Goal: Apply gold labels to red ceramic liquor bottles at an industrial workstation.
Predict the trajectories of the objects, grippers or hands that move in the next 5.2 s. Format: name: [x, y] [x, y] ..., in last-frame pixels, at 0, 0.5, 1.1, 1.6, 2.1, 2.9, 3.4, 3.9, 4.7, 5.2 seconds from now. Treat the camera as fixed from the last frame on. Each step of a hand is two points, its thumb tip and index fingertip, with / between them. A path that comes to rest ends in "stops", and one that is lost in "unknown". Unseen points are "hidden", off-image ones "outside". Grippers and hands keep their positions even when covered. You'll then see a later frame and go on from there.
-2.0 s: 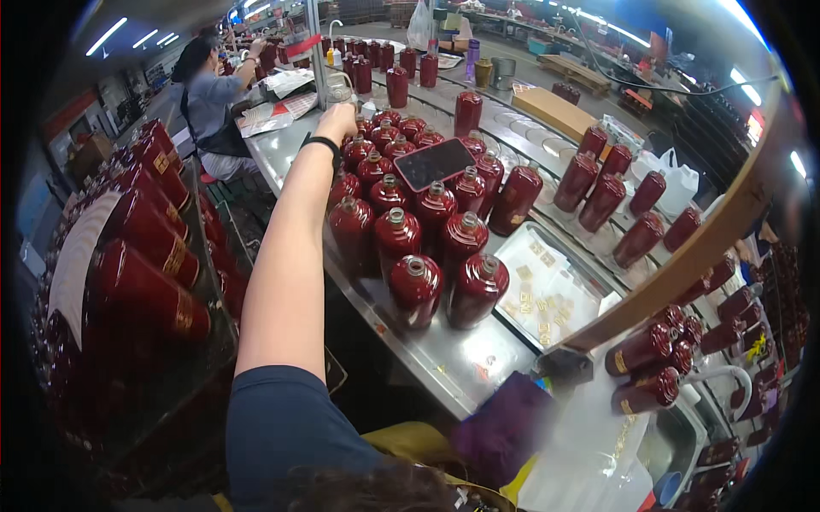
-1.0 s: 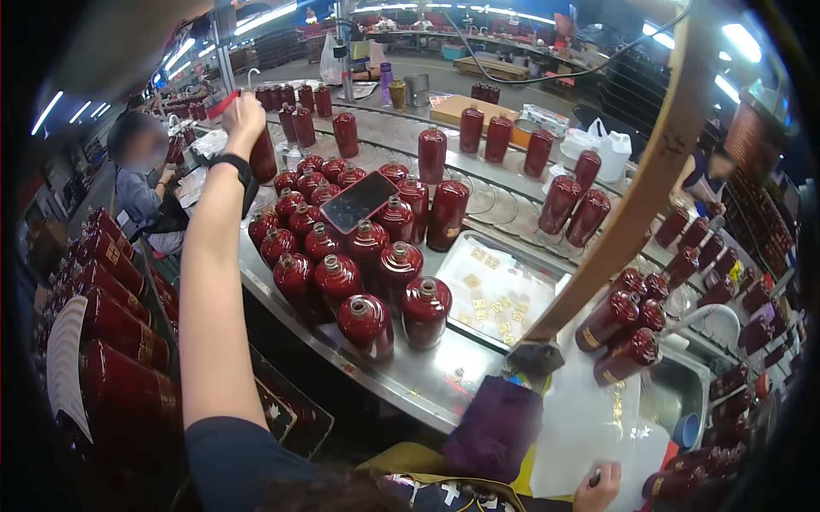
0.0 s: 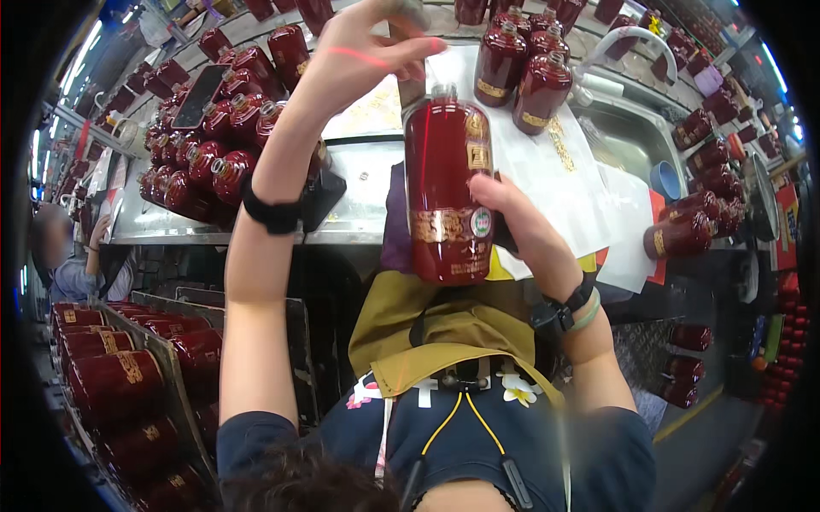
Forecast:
red ceramic liquor bottle: [450, 189] [441, 181] [437, 175] [440, 174] [427, 180] [412, 196] [397, 219] [401, 217] [416, 198] [423, 187]
sheet of gold strip decals: hidden hidden hidden hidden [609, 156] [599, 161] [586, 174] [596, 177] [597, 153] [624, 127]
small dark scraper card: [502, 230] [488, 211] [517, 204] [539, 199] hidden hidden hidden hidden hidden hidden
left hand: [438, 45]/[427, 37] [442, 251]/[407, 165] [421, 235]/[407, 169] [421, 231]/[407, 166] [417, 236]/[398, 178] [420, 245]/[391, 192] [419, 251]/[378, 216] [401, 231]/[377, 216] [429, 245]/[395, 191] [433, 239]/[401, 185]
right hand: [470, 179]/[433, 170] [438, 165]/[433, 170] [431, 169]/[439, 164] [506, 189]/[506, 185] [620, 188]/[623, 190] [606, 163]/[606, 160] [585, 176]/[591, 169] [585, 180]/[582, 164] [599, 155]/[597, 152] [637, 124]/[636, 117]

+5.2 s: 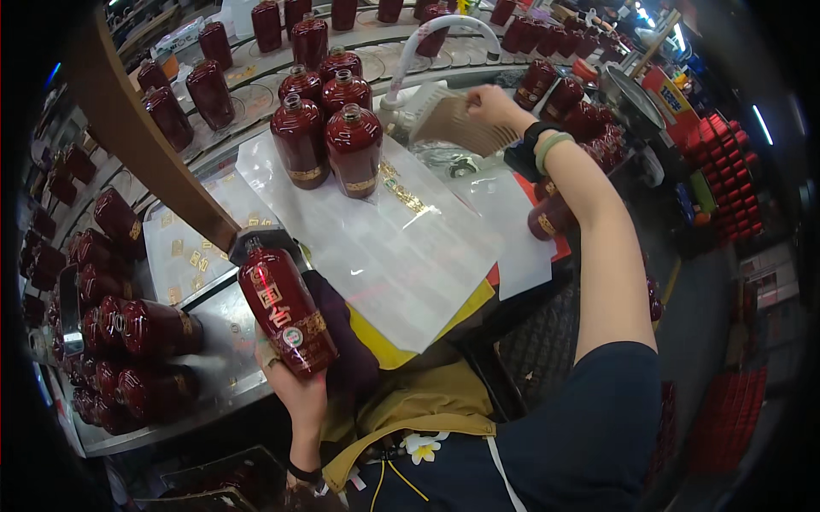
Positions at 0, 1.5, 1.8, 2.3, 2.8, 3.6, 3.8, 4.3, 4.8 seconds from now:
sheet of gold strip decals: [455, 124] [495, 235] [491, 235] [484, 239] stops
thin gold decal strip: hidden hidden hidden hidden [361, 335] [322, 358] stops
small dark scraper card: hidden hidden hidden hidden [408, 325] [372, 341] stops
left hand: [324, 352]/[266, 322] [320, 350]/[264, 323] [322, 349]/[265, 323] [317, 351]/[265, 324] [325, 353]/[259, 321] [307, 364]/[266, 331] [307, 364]/[266, 333] [308, 364]/[268, 331] [315, 368]/[291, 363]
right hand: [469, 111]/[465, 103] [497, 195]/[515, 192] [496, 190]/[513, 190] [498, 179]/[497, 179] [378, 337]/[376, 332] [334, 352]/[347, 348] stops

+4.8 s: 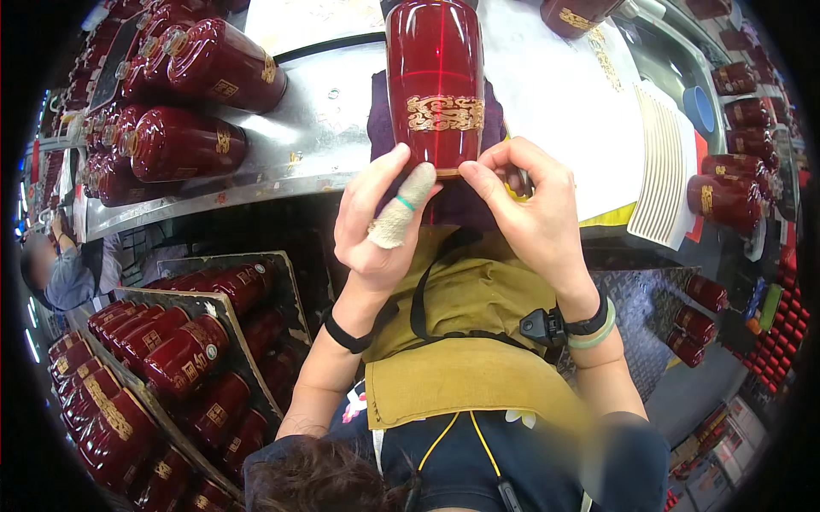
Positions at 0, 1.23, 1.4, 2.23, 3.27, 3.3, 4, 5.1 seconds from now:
thin gold decal strip: [447, 172] [456, 173] [459, 173] [465, 182] [465, 172] stops
small dark scraper card: [521, 183] [549, 180] [551, 181] [566, 198] [558, 183] [558, 185] [548, 178] [540, 176]
left hand: [426, 182]/[406, 156] [414, 172]/[405, 156] [412, 173]/[403, 155] [414, 171]/[407, 150] [424, 171]/[414, 151] [416, 170]/[406, 150] [412, 168]/[401, 146] [418, 174]/[411, 155]
right hand: [469, 170]/[483, 176] [494, 173]/[506, 173] [497, 174]/[508, 174] [509, 201]/[522, 198] [506, 175]/[520, 178] [503, 176]/[518, 178] [495, 170]/[508, 170] [493, 169]/[502, 172]

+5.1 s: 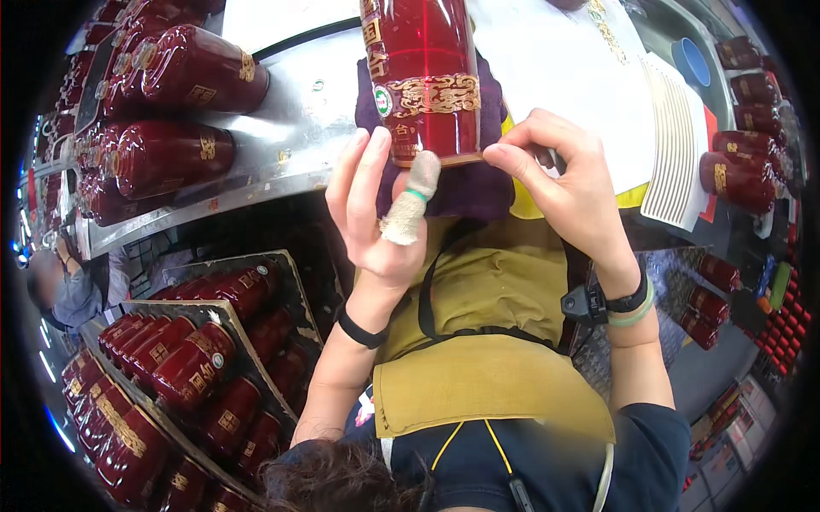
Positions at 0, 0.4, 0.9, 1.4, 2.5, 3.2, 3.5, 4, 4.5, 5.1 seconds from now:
thin gold decal strip: [459, 157] [446, 159] [457, 158] [461, 156] [448, 159] [443, 161] [420, 163] [424, 162] stops
small dark scraper card: [547, 157] [543, 158] [544, 156] [545, 155] [545, 144] [523, 152] [524, 149] [466, 190] [484, 185] [490, 185]
left hand: [412, 163]/[402, 143] [409, 158]/[388, 135] [421, 156]/[414, 140] [419, 161]/[400, 134] [401, 159]/[389, 138] [404, 168]/[389, 142] [439, 172]/[390, 134] [407, 154]/[408, 116] [411, 162]/[373, 113] [424, 153]/[384, 98]
right hand: [494, 153]/[505, 155] [484, 155]/[497, 152] [484, 152]/[495, 150] [485, 149]/[496, 148] [486, 139]/[498, 139] [470, 146]/[475, 141] [530, 124]/[521, 102] [470, 153]/[470, 146] [490, 149]/[489, 142] [496, 149]/[492, 142]

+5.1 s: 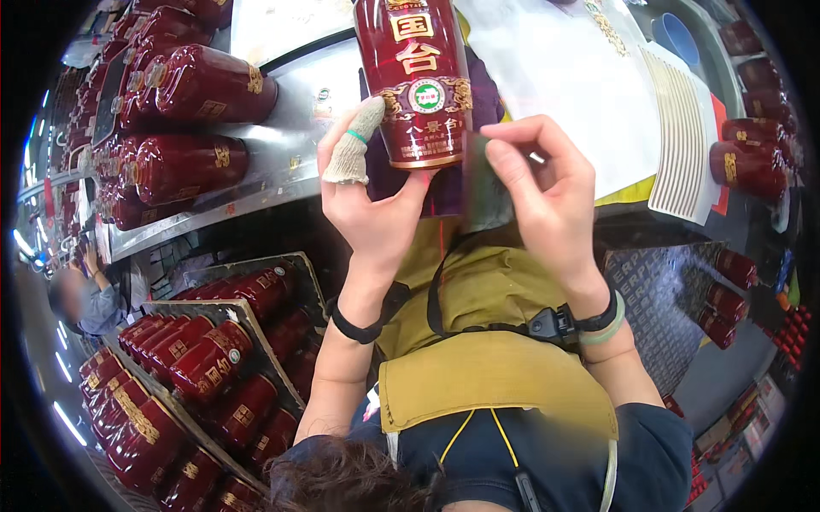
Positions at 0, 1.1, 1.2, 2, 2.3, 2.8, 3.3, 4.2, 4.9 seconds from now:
red ceramic liquor bottle: [415, 79] [415, 79] [417, 70] [415, 79] [419, 76] [422, 77] [418, 73] [656, 308] [701, 355]
thin gold decal strip: [427, 163] [424, 161] [443, 158] [429, 160] [433, 154] [437, 158] [433, 159] hidden hidden
small dark scraper card: [488, 183] [477, 188] [478, 185] [491, 179] [539, 157] [514, 117] [518, 110] hidden hidden
left hand: [426, 155]/[381, 104] [429, 156]/[397, 98] [437, 152]/[440, 98] [404, 162]/[369, 110] [418, 153]/[372, 99] [410, 137]/[369, 70] [371, 107]/[351, 63] [612, 326]/[690, 238] [359, 170]/[334, 126]
right hand: [493, 147]/[488, 140] [484, 145]/[482, 140] [483, 145]/[481, 140] [500, 143]/[497, 139] [551, 124]/[541, 115] [456, 135]/[483, 110] [469, 130]/[484, 108] [682, 317]/[679, 307] [711, 365]/[709, 367]

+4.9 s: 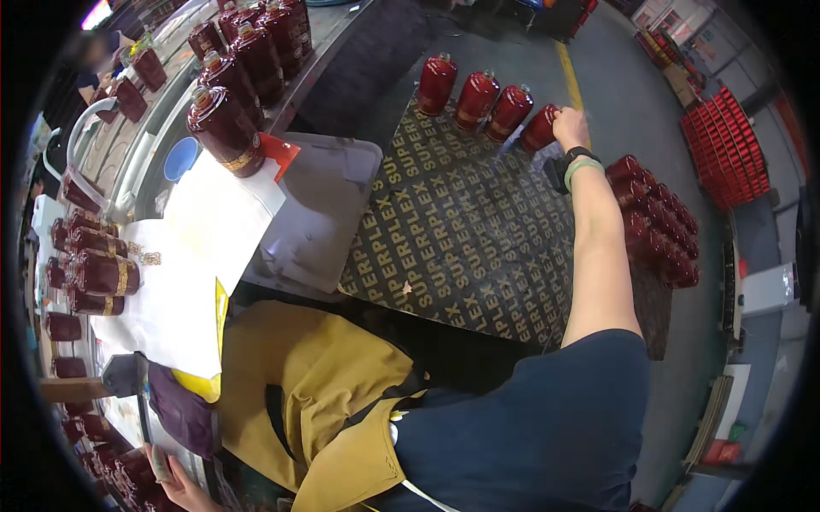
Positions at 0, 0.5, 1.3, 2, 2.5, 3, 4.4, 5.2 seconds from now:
red ceramic liquor bottle: hidden hidden hidden hidden hidden [153, 446] [148, 401] [149, 399]
left hand: [170, 455]/[157, 448] [124, 462]/[109, 457] unknown
right hand: [555, 112]/[560, 114] [539, 75]/[541, 72] [263, 304]/[254, 302] [254, 306]/[249, 303] [164, 362]/[148, 361] [137, 435]/[149, 431] [219, 151]/[233, 140] [164, 331]/[153, 325]

